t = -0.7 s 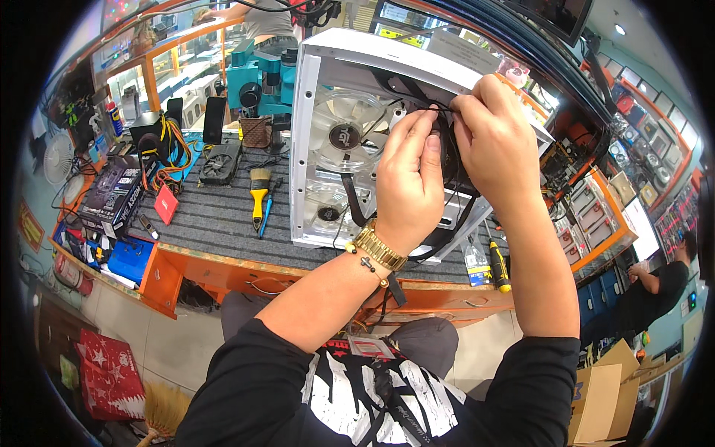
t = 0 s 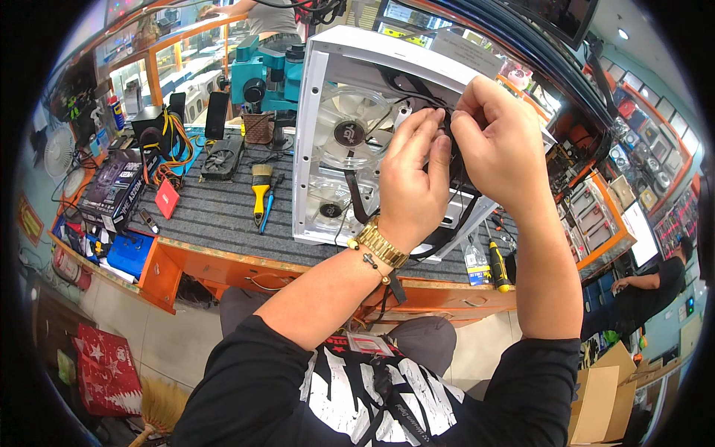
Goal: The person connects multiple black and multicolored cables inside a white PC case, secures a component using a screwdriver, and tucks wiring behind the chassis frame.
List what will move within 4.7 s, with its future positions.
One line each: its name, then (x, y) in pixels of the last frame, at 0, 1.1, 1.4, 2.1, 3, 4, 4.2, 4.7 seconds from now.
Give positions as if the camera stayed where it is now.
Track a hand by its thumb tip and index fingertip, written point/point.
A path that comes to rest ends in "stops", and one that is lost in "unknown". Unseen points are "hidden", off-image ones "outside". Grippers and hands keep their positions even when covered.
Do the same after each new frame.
black cable bundle: (456, 162) (452, 159) (456, 159) (453, 171) (452, 173) (437, 163) (434, 166) (432, 170)
left hand: (447, 138)/(440, 115) (435, 110)/(442, 116) (441, 118)/(438, 119) (444, 117)/(429, 128) (445, 126)/(429, 133) (420, 114)/(431, 103) (423, 108)/(434, 102) (419, 114)/(422, 107)
right hand: (463, 116)/(471, 119) (464, 129)/(461, 122) (479, 137)/(479, 144) (452, 108)/(457, 108) (449, 105)/(454, 110) (451, 113)/(458, 116) (449, 110)/(452, 114) (441, 122)/(429, 119)

